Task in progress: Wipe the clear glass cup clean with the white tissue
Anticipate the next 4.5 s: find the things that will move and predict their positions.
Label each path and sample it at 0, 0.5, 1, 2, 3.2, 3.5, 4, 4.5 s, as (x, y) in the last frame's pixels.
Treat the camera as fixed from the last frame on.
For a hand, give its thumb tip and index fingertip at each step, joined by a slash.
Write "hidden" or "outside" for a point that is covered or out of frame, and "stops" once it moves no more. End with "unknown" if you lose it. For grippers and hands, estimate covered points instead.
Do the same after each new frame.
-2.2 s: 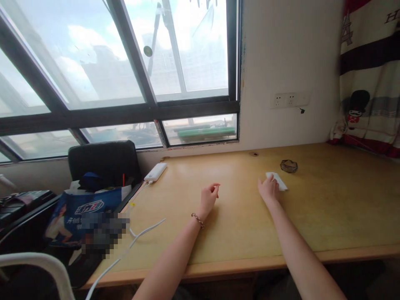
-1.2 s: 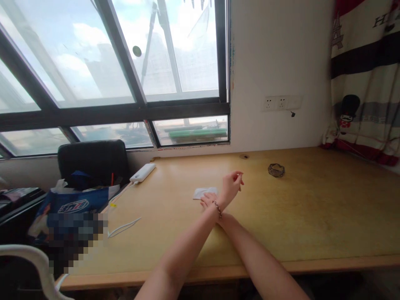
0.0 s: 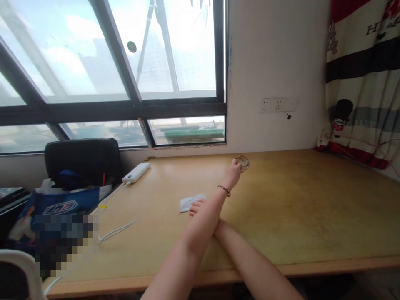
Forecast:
white tissue: (191, 202) (188, 202) (185, 203) hidden (192, 203) (174, 211) (143, 214) (141, 212)
clear glass cup: (242, 163) (165, 174) stops
left hand: (242, 171)/(241, 170) (165, 181)/(168, 178) (165, 182)/(168, 180) (166, 181)/(167, 175) (198, 213)/(202, 208) (182, 229)/(188, 217) (144, 227)/(154, 220) (190, 186)/(193, 193)

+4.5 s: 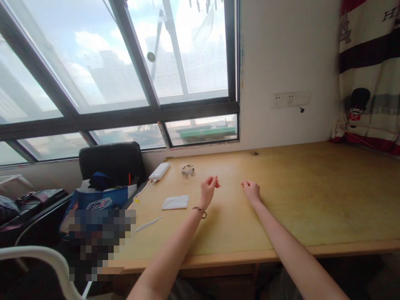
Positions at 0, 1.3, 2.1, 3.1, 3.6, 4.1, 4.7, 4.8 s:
white tissue: (176, 203) (176, 203) (176, 203) (176, 203) (176, 203) (215, 185) (236, 185) (236, 185)
left hand: (217, 178)/(219, 185) (234, 181)/(236, 195) (234, 182)/(237, 194) (234, 182)/(235, 193) (212, 180)/(203, 178) (231, 188)/(229, 183) (235, 191)/(234, 193) (233, 188)/(233, 191)
right hand: (245, 181)/(242, 187) (234, 184)/(234, 197) (235, 185)/(235, 196) (236, 184)/(236, 195) (235, 185)/(236, 195) (236, 185)/(236, 194) (251, 177)/(243, 183) (250, 177)/(244, 184)

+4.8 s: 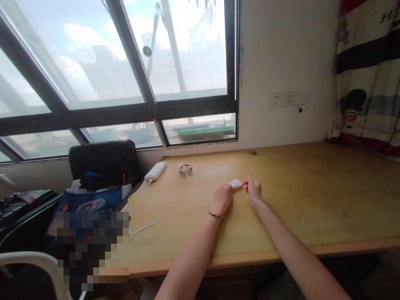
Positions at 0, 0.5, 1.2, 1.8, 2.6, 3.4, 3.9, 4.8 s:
left hand: (232, 188)/(232, 191) (225, 179)/(227, 178) (225, 179)/(228, 181) (229, 179)/(231, 182) (229, 180)/(230, 180) (228, 181)/(229, 182) (226, 179)/(226, 180) (228, 180)/(230, 184)
right hand: (250, 177)/(243, 183) (240, 179)/(241, 179) (242, 178)/(241, 182) (245, 177)/(245, 181) stops

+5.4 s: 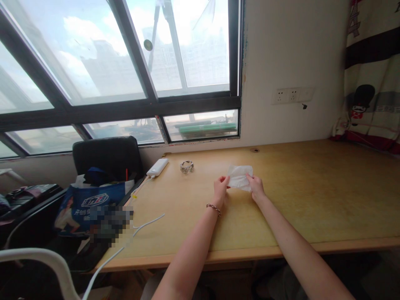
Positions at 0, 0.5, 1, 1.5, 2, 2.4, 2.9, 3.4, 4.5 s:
white tissue: (240, 178) (239, 178) (237, 180) (234, 183) (236, 180) (239, 183) (239, 187) (237, 179) (236, 180)
clear glass cup: (187, 167) (187, 167) (187, 167) (188, 167) (230, 170) (238, 176) (233, 179) (228, 176) (234, 181)
left hand: (230, 176)/(230, 180) (228, 176)/(228, 180) (197, 170)/(197, 170) (191, 170)/(191, 168) (229, 183)/(230, 180) (238, 186)/(234, 175) (231, 180)/(232, 184) (231, 183)/(229, 182) (239, 192)/(236, 180)
right hand: (246, 174)/(245, 176) (246, 175)/(246, 176) (243, 176)/(243, 178) (238, 178)/(238, 181) (242, 174)/(238, 176) (242, 175)/(241, 181) (242, 175)/(241, 183) (246, 173)/(243, 169) (236, 182)/(237, 183)

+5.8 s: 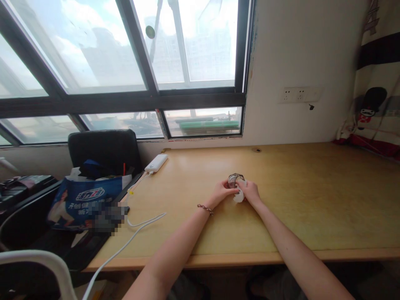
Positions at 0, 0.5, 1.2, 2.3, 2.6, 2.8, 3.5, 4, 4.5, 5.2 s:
left hand: (238, 190)/(238, 183) (230, 179)/(236, 185) (236, 186)/(236, 180) (230, 179)/(236, 186) (239, 190)/(240, 183) (237, 186)/(240, 184) (230, 179)/(234, 187) (239, 191)/(239, 183) unknown

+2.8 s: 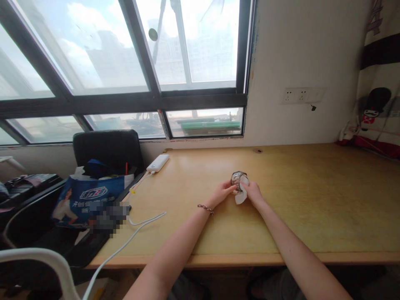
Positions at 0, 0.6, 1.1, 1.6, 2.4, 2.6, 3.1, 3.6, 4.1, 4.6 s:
left hand: (237, 186)/(240, 185) (230, 179)/(234, 188) (240, 192)/(240, 183) unknown

